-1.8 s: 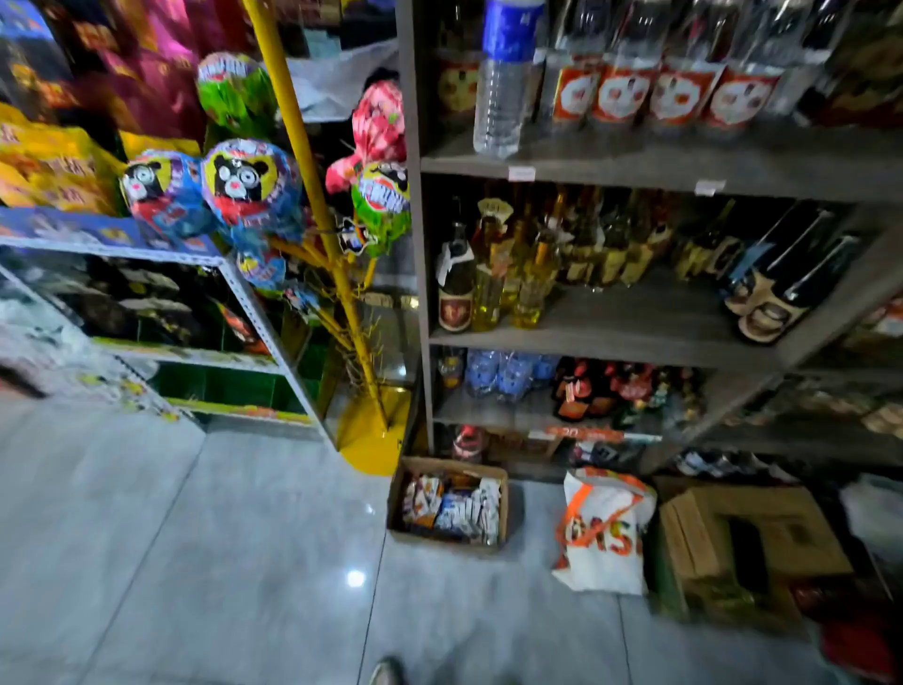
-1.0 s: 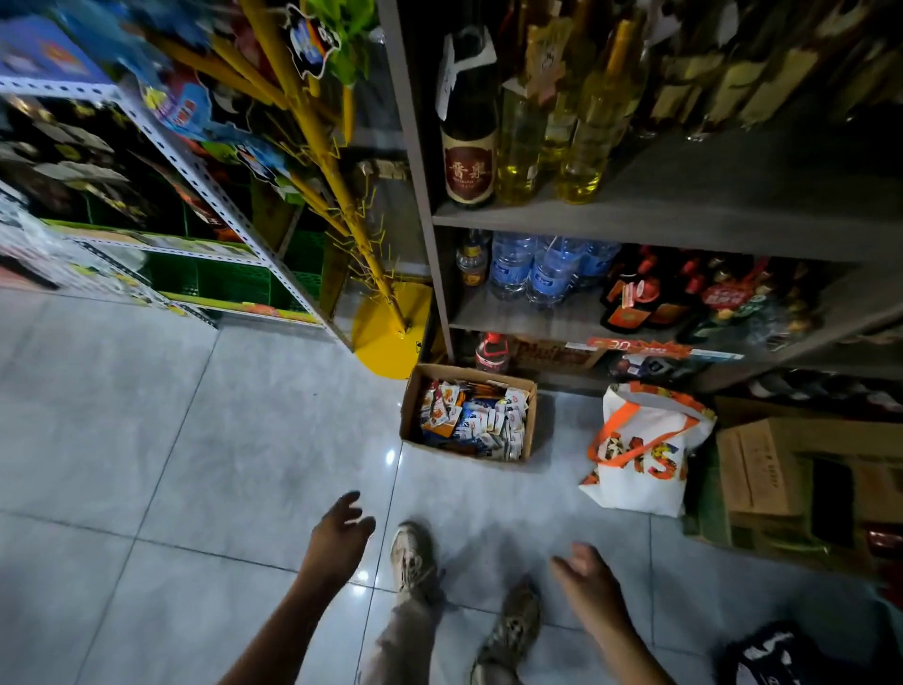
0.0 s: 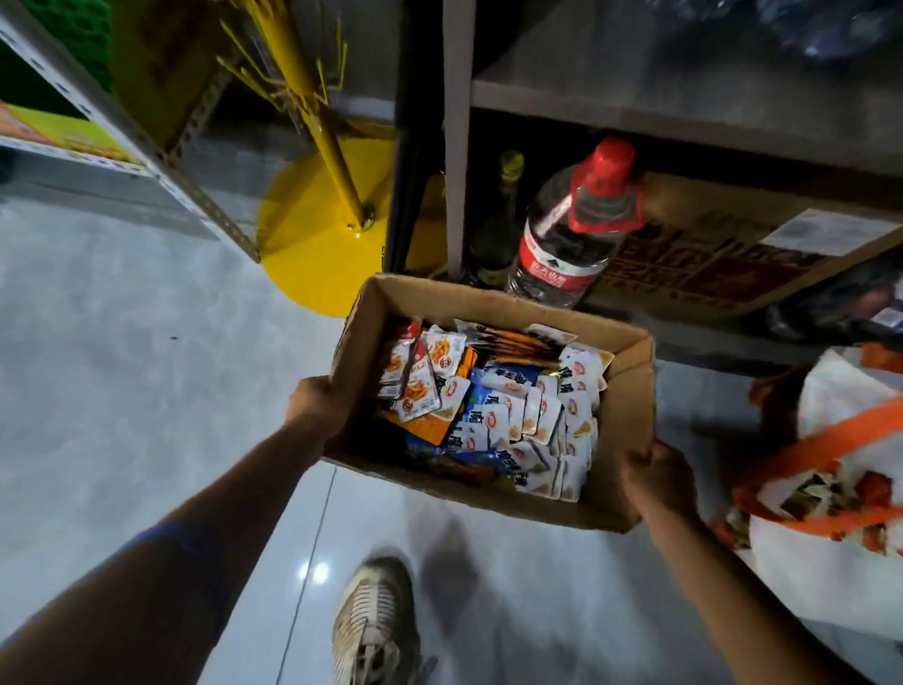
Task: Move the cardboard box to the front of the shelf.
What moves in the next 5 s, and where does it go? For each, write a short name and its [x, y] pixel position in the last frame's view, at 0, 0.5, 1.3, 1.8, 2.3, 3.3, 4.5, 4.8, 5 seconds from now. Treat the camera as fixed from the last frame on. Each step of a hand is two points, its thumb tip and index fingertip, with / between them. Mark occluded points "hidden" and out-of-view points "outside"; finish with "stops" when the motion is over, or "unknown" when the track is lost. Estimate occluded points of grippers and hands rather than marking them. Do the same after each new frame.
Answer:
open cardboard box of snacks: [490, 403] [443, 450] hidden hidden hidden hidden hidden hidden hidden
left hand: [355, 395]/[349, 401] [165, 507]/[146, 538] unknown
right hand: [631, 456]/[630, 459] [701, 503]/[706, 535] unknown

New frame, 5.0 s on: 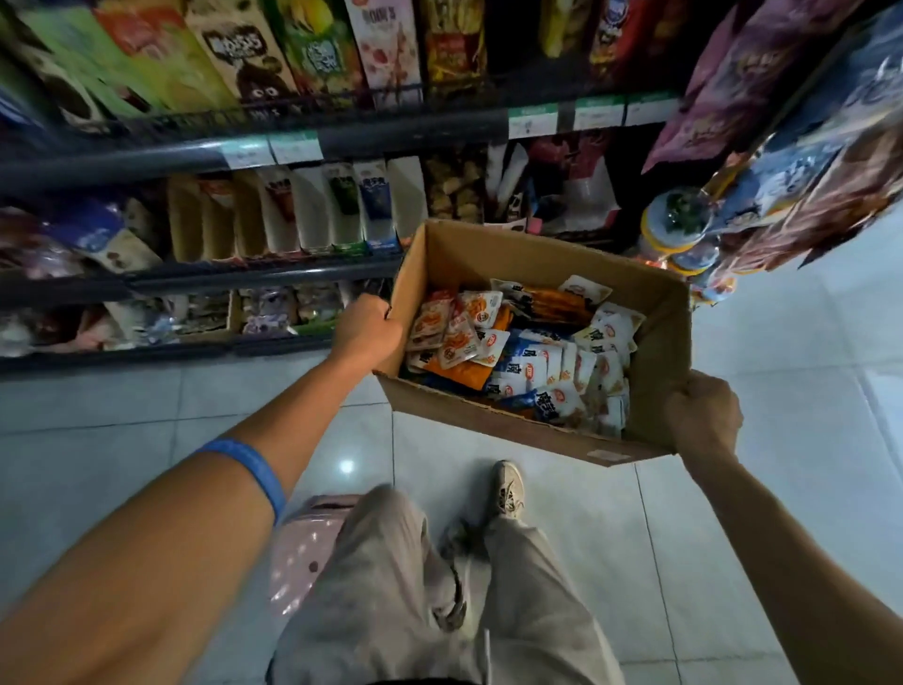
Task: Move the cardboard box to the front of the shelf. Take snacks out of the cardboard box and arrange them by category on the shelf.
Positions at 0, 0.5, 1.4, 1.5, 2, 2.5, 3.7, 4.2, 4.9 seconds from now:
open cardboard box of snacks: [533, 342] [419, 316] [298, 385] [312, 387] [330, 381] stops
blue konjac snack packet: hidden hidden hidden hidden hidden hidden hidden [348, 385] [315, 374]
left hand: [379, 329]/[383, 335] [277, 325]/[273, 329] [226, 405]/[224, 413] [247, 407]/[241, 411] [276, 397]/[272, 399] [282, 396]/[279, 396] [310, 396]/[307, 369] [324, 386]/[326, 373] [317, 368]/[320, 337]
right hand: [679, 394]/[664, 395] [531, 333]/[530, 339] [359, 382]/[364, 390] [369, 387]/[372, 394] [377, 379]/[380, 387] [382, 383]/[386, 387] [332, 400]/[353, 376] [347, 381]/[368, 375] [318, 351]/[312, 350]

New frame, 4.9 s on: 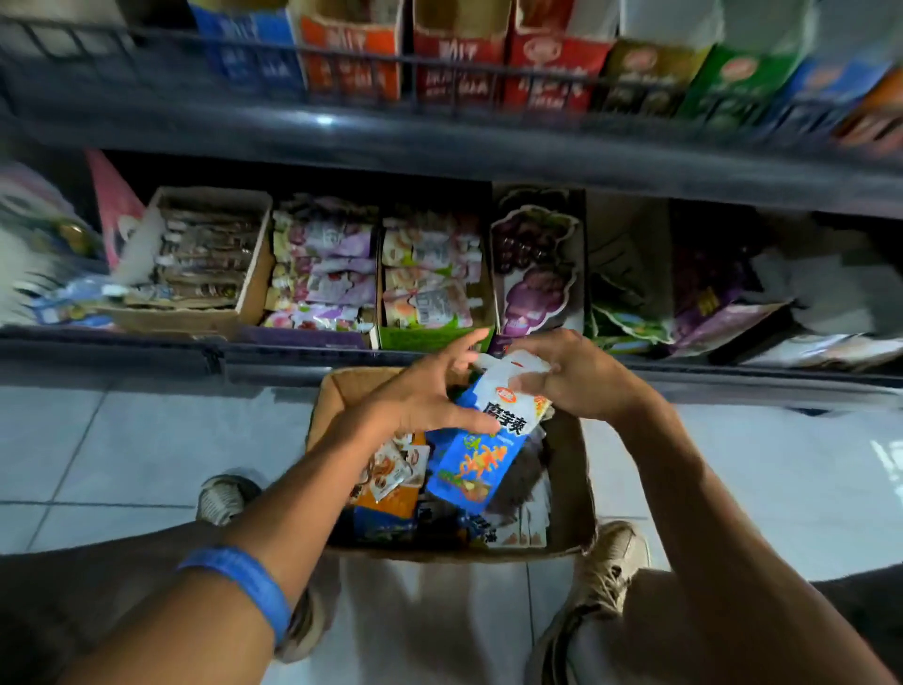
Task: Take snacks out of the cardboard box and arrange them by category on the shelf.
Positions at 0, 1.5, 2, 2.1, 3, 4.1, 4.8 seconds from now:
blue konjac snack packet: [487, 441] [729, 85] outside outside outside hidden hidden
blue konjac snack packet: hidden [567, 50] outside outside outside outside outside
green konjac snack packet: hidden [578, 234] [604, 189] [603, 191] [610, 194] [585, 127] [597, 140]
left hand: [492, 426]/[491, 346] [600, 116]/[584, 90] [628, 48]/[601, 29] [626, 53]/[600, 30] [633, 63]/[610, 46] [601, 0]/outside [618, 31]/[599, 21]
right hand: [508, 378]/[504, 370] outside/[762, 6] outside outside outside outside outside

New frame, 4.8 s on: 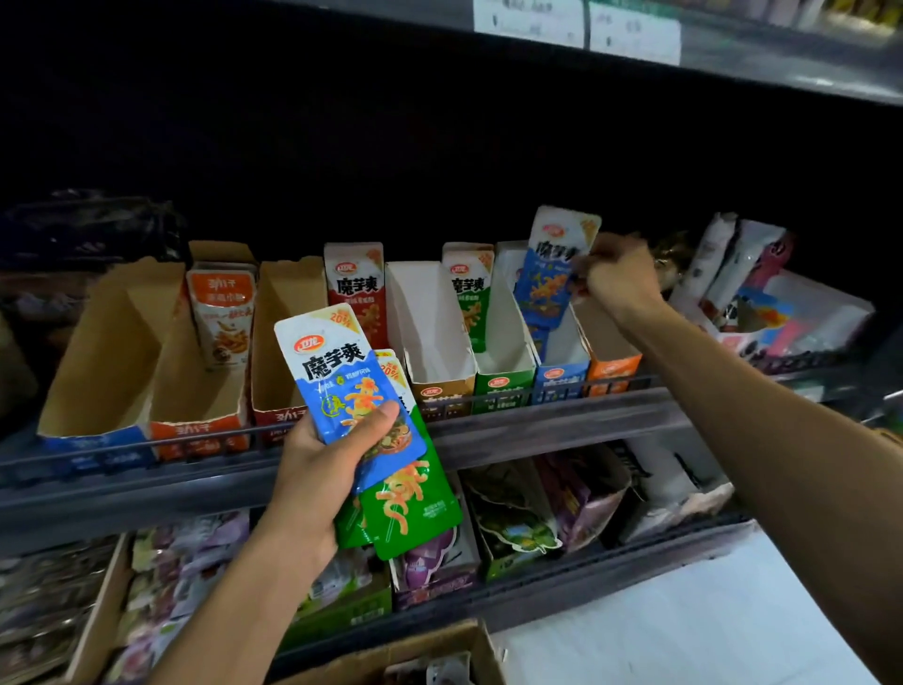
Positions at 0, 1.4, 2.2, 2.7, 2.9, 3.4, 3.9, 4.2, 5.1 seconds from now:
blue konjac snack packet: [553, 266] [527, 311] hidden hidden hidden hidden hidden hidden hidden
blue konjac snack packet: [350, 395] [423, 383] [549, 293] [542, 307] [527, 303] stops
green konjac snack packet: [402, 480] [395, 504] [382, 439] [391, 437] [387, 431] [420, 410] [506, 232] [477, 252] [456, 269]
green konjac snack packet: hidden hidden hidden hidden hidden [358, 447] [348, 441] [346, 433] [342, 433]
left hand: [396, 413]/[385, 399] [423, 496]/[395, 429] [399, 441]/[370, 389] [409, 444]/[381, 399] [414, 436]/[381, 399] [397, 445]/[372, 409] [382, 427]/[358, 397] [380, 420]/[360, 393] [378, 413]/[351, 390]
right hand: [571, 267]/[567, 265] [422, 363]/[429, 389] [564, 290]/[567, 287] [554, 307]/[584, 297] [523, 313]/[534, 306] [423, 378]/[435, 364] [519, 209]/[523, 189] [487, 236]/[490, 211] [407, 292]/[415, 298]

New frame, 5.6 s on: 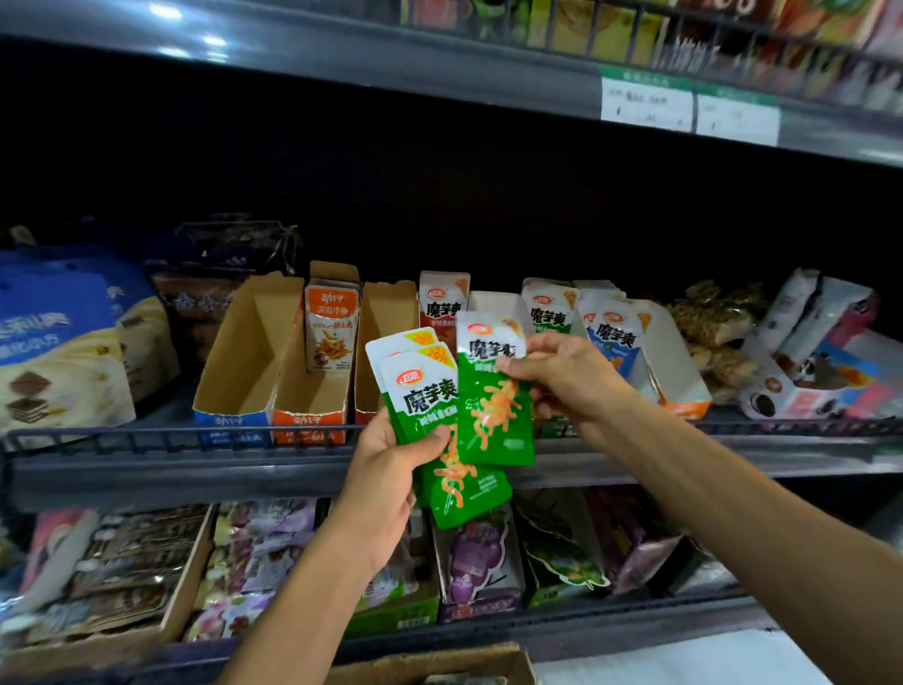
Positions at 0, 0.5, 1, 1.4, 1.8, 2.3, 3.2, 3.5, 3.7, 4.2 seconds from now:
green konjac snack packet: [494, 388] [578, 281] [553, 332] [550, 334] [547, 340] [539, 352] hidden hidden hidden hidden
green konjac snack packet: [444, 435] [425, 429] [428, 430] [435, 434] [441, 422] [595, 273] [555, 333] [555, 312] hidden hidden
green konjac snack packet: [399, 350] [372, 355] [378, 355] [385, 357] [387, 373] [416, 406] [425, 409] [463, 388] [544, 307] [564, 319]
left hand: [450, 440]/[443, 401] [433, 430]/[422, 393] [436, 431]/[427, 396] [441, 435]/[431, 401] [453, 425]/[439, 393] [434, 416]/[431, 386] [435, 428]/[430, 381] [467, 417]/[459, 377] [457, 428]/[450, 380] [452, 447]/[440, 388]
right hand: [504, 360]/[515, 355] [592, 265]/[600, 256] [574, 303]/[575, 300] [569, 315]/[579, 287] [484, 346]/[493, 338] [622, 270]/[621, 262] [564, 318]/[582, 288] [483, 362]/[490, 361] [574, 298]/[572, 293] [587, 307]/[595, 308]

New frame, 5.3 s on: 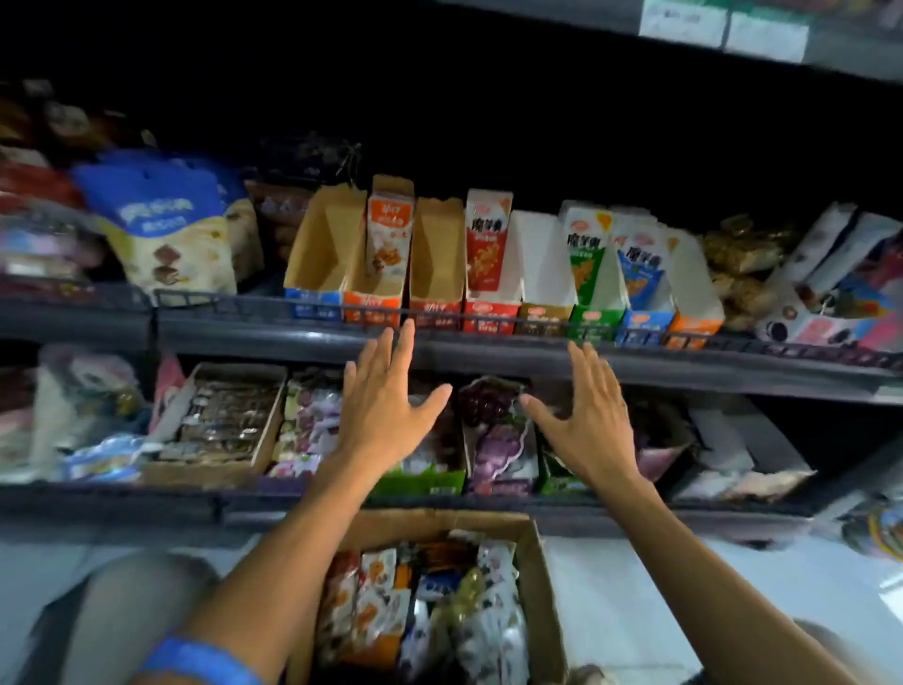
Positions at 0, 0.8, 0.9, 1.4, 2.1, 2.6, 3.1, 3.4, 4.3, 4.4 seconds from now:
yellow konjac snack packet: hidden hidden hidden [454, 612] [483, 484] [511, 374] [533, 357] [531, 359] [560, 182] [547, 190]
bunch of yellow konjac snack packets: hidden hidden hidden hidden [484, 432] [462, 343] [476, 340] [471, 317] [399, 275] [398, 278]
left hand: [446, 382]/[404, 316] [407, 633]/[408, 596] [410, 644]/[410, 607] [411, 649]/[413, 623] [491, 501]/[497, 457] [513, 383]/[511, 365] [523, 382]/[518, 362] [518, 366]/[516, 345] [437, 282]/[424, 264] [437, 283]/[423, 268]
right hand: [523, 398]/[574, 344] [475, 647]/[494, 621] [476, 642]/[505, 603] [463, 624]/[469, 607] [515, 442]/[506, 427] [514, 358]/[513, 353] [537, 346]/[524, 339] [536, 339]/[551, 299] [569, 137]/[573, 110] [557, 155]/[555, 134]

